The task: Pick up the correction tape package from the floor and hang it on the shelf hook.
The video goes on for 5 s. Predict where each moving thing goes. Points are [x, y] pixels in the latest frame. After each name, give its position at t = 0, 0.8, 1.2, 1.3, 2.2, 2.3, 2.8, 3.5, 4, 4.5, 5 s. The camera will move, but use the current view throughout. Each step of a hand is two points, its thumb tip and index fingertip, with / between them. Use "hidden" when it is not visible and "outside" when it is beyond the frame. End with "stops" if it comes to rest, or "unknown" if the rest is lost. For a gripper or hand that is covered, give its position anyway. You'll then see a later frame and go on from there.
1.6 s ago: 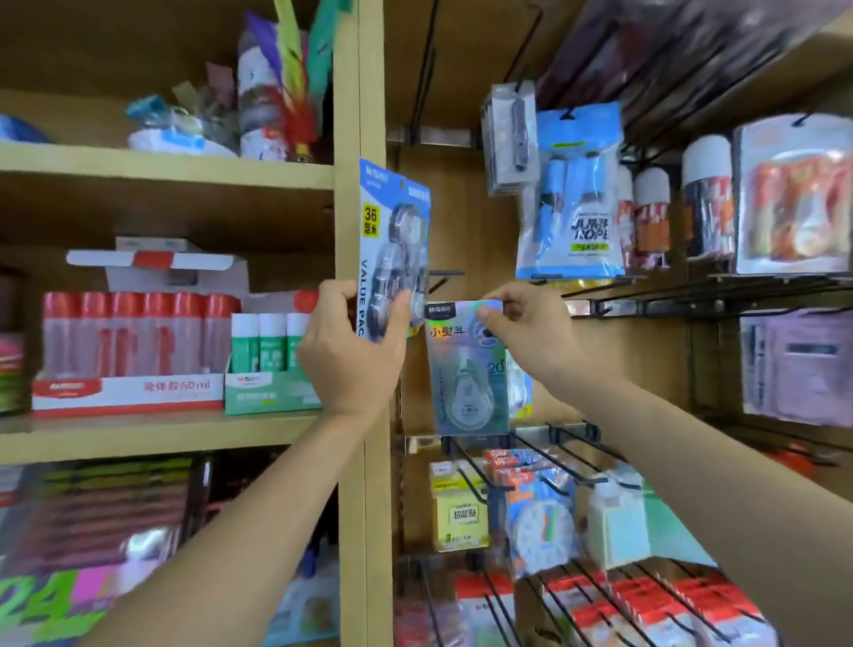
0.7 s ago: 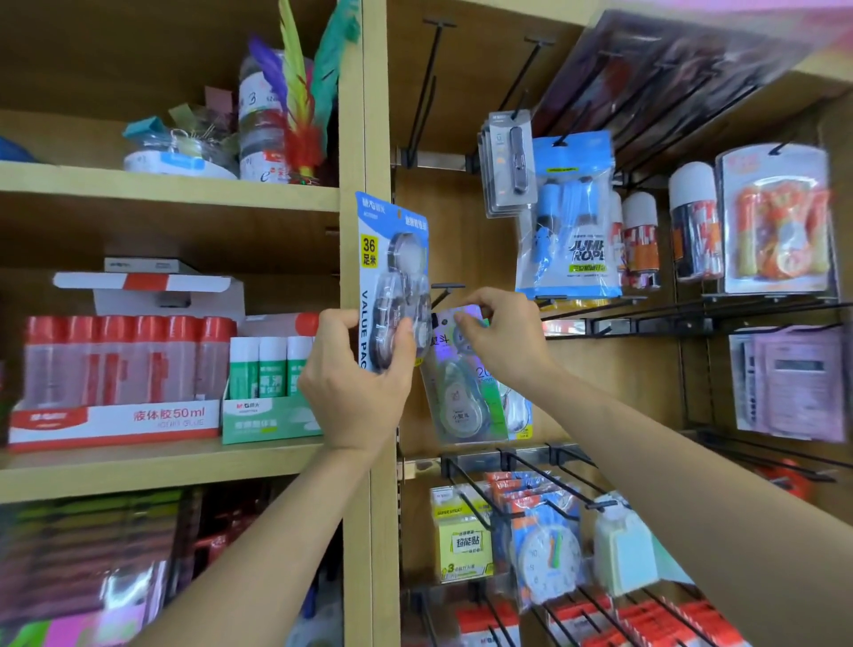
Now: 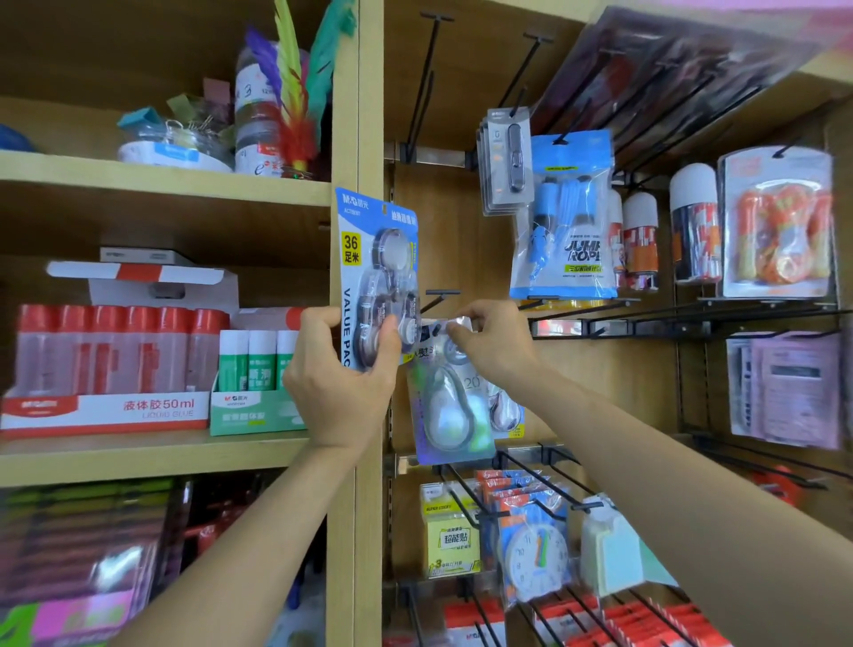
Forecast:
green holographic correction tape pack: [449, 394] [414, 385] [413, 376] [414, 374] [430, 380] stops
blue correction tape value pack: [377, 280] [389, 281] [397, 288] [398, 290] [390, 411] [404, 423] [509, 407] [527, 385] [512, 393] [512, 392] [487, 379]
left hand: [390, 318]/[351, 327] [393, 321]/[352, 328] [399, 321]/[354, 326] [402, 321]/[357, 324] [368, 439]/[336, 444] [376, 455]/[349, 459] [408, 397]/[391, 335] [395, 407]/[389, 353] [380, 444]/[386, 385] [381, 447]/[387, 394] [381, 448]/[388, 398]
right hand: [452, 320]/[449, 325] [433, 404]/[420, 361] [421, 395]/[415, 359] [427, 397]/[418, 359] [411, 424]/[399, 398] [426, 441]/[415, 409] [531, 418]/[529, 395] [542, 397]/[533, 390] [528, 404]/[527, 400] [488, 434]/[501, 371] [460, 430]/[470, 362]

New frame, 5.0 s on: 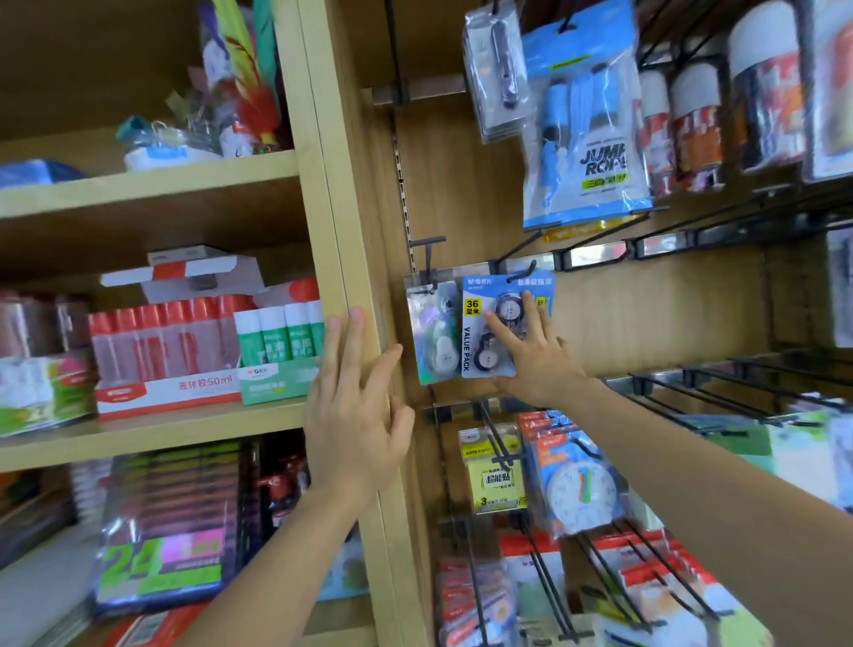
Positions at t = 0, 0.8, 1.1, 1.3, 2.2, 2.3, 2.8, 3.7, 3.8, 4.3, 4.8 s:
blue correction tape value pack: [507, 323] [507, 293] stops
left hand: [393, 402]/[395, 355] outside/[457, 640] outside outside outside outside outside outside outside outside outside
right hand: [487, 376]/[491, 307] [551, 641]/[538, 600] outside outside outside outside outside unknown

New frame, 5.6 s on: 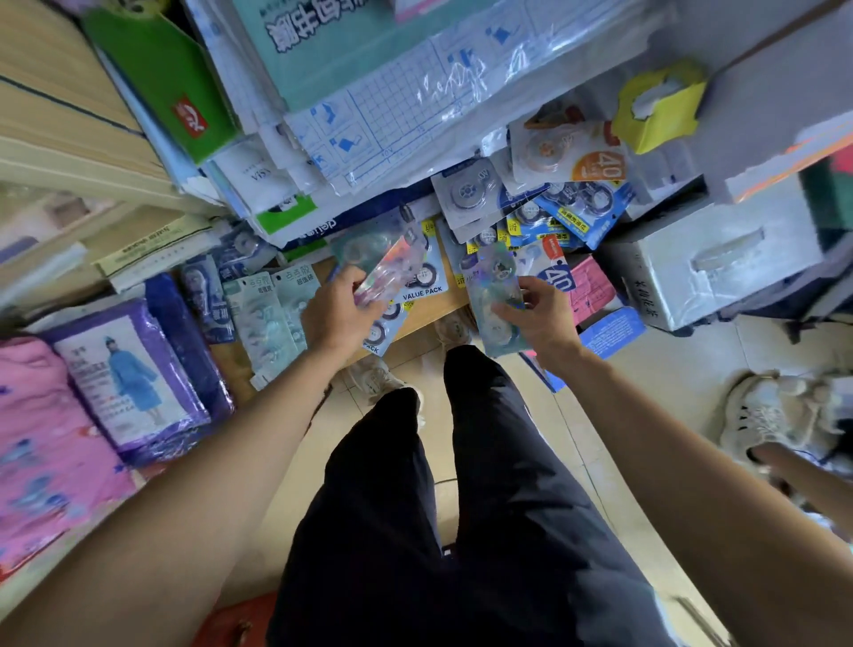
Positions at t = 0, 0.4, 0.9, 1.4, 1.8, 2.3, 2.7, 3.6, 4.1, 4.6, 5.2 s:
green holographic correction tape pack: [496, 300] [500, 223] hidden hidden hidden hidden hidden hidden hidden hidden hidden
pink holographic correction tape pack: [392, 264] [320, 259] hidden hidden hidden hidden hidden hidden hidden hidden hidden
left hand: [381, 300]/[365, 283] [322, 332]/[276, 306] unknown
right hand: [493, 308]/[503, 295] [523, 265]/[540, 242] unknown

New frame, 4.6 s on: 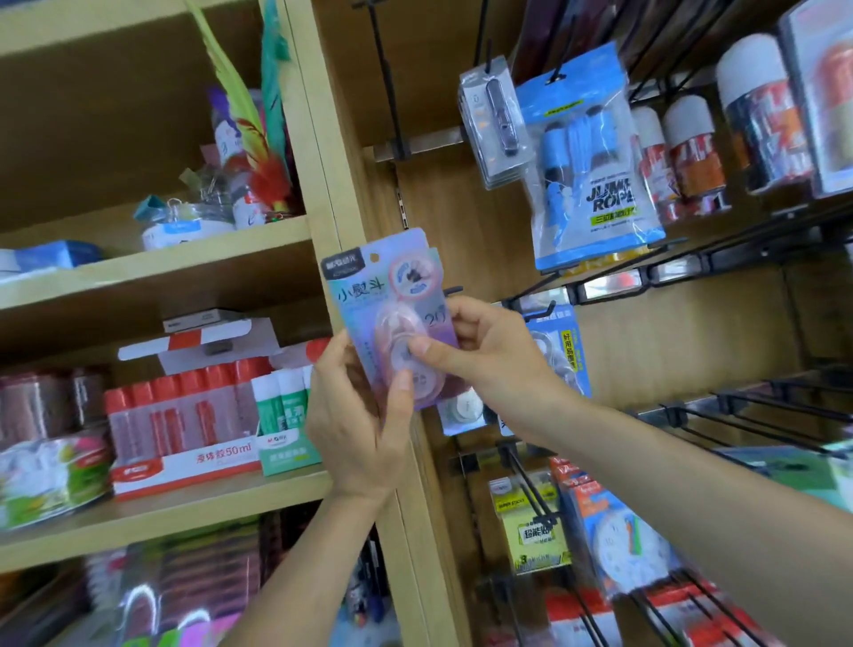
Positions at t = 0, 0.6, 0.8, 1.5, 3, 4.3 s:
pink holographic correction tape pack: [396, 324] [500, 375] [497, 399] [483, 374] [452, 379] hidden
left hand: [398, 363]/[355, 326] [402, 389]/[371, 326] [405, 390]/[375, 328] [402, 391]/[375, 332] [399, 394]/[378, 338] outside
right hand: [418, 344]/[416, 326] [513, 381]/[512, 361] [508, 398]/[507, 382] [494, 379]/[495, 361] [454, 396]/[442, 353] outside

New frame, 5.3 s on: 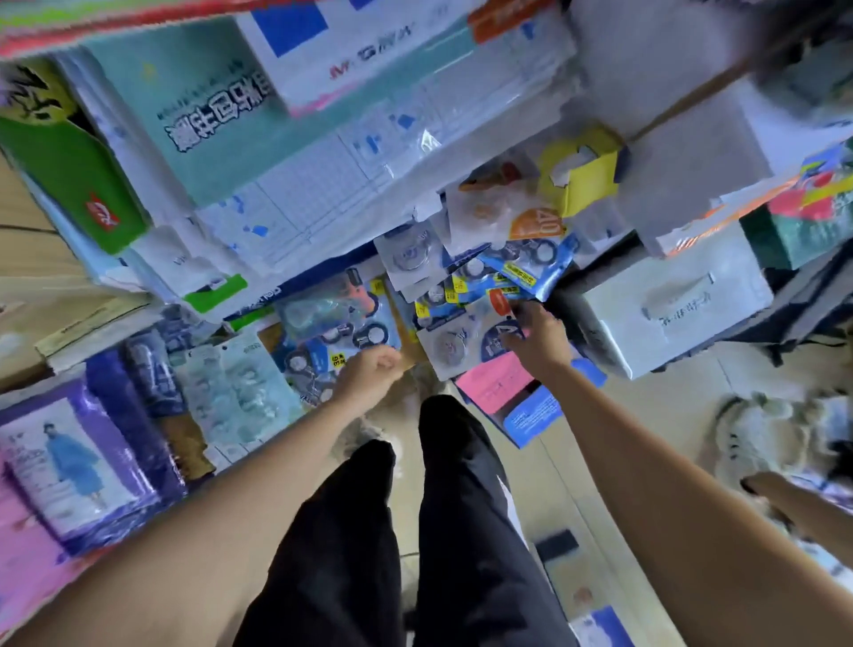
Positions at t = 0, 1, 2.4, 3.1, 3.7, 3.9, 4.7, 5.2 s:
white and navy 40 correction tape pack: [471, 336] [324, 321] [400, 413] [400, 413] [400, 413] [400, 413] [400, 413] hidden
blue correction tape value pack: [530, 261] [532, 259] [509, 328] [412, 333] [366, 346] [366, 349] outside hidden
blue correction tape value pack: [480, 276] [480, 276] [480, 276] [480, 276] [498, 278] [510, 304] hidden hidden
white and navy 40 correction tape pack: [414, 252] [414, 252] [406, 267] stops
left hand: [403, 370]/[404, 362] [317, 329]/[290, 332] [418, 345]/[414, 294] [393, 349]/[386, 335] [360, 369]/[347, 358] [364, 371]/[348, 359] outside unknown
right hand: [507, 340]/[513, 316] [525, 283]/[547, 288] [546, 363]/[543, 350] [484, 322]/[486, 319] [477, 280]/[482, 291] [504, 324]/[517, 326] [429, 516]/[454, 563] unknown

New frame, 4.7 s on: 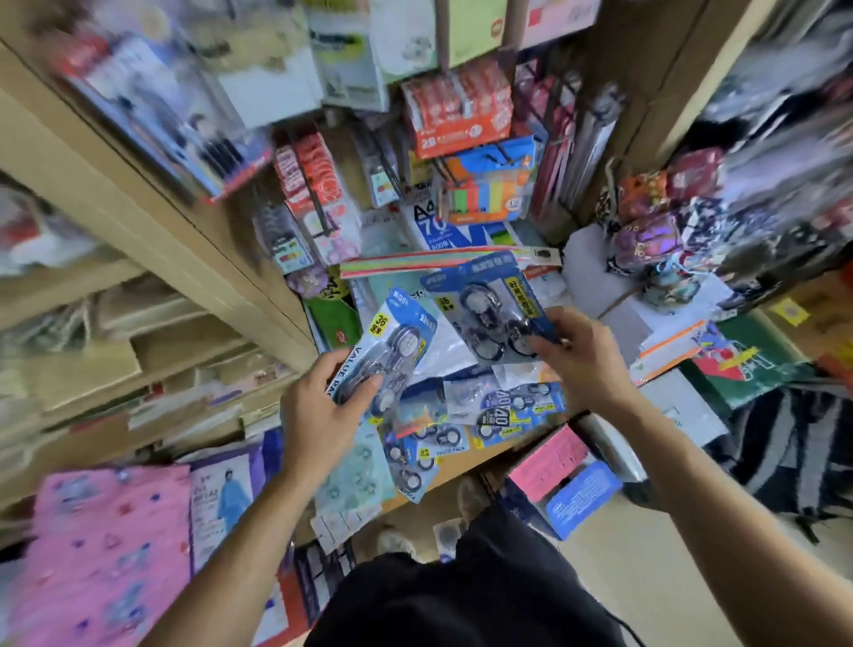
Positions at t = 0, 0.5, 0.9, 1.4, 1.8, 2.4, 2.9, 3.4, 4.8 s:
blue correction tape value pack: [384, 354] outside hidden hidden hidden hidden hidden hidden hidden
blue correction tape value pack: [490, 310] outside hidden hidden hidden hidden hidden hidden hidden
left hand: [379, 378]/[359, 359] outside unknown
right hand: [530, 340]/[536, 334] [384, 24]/outside unknown

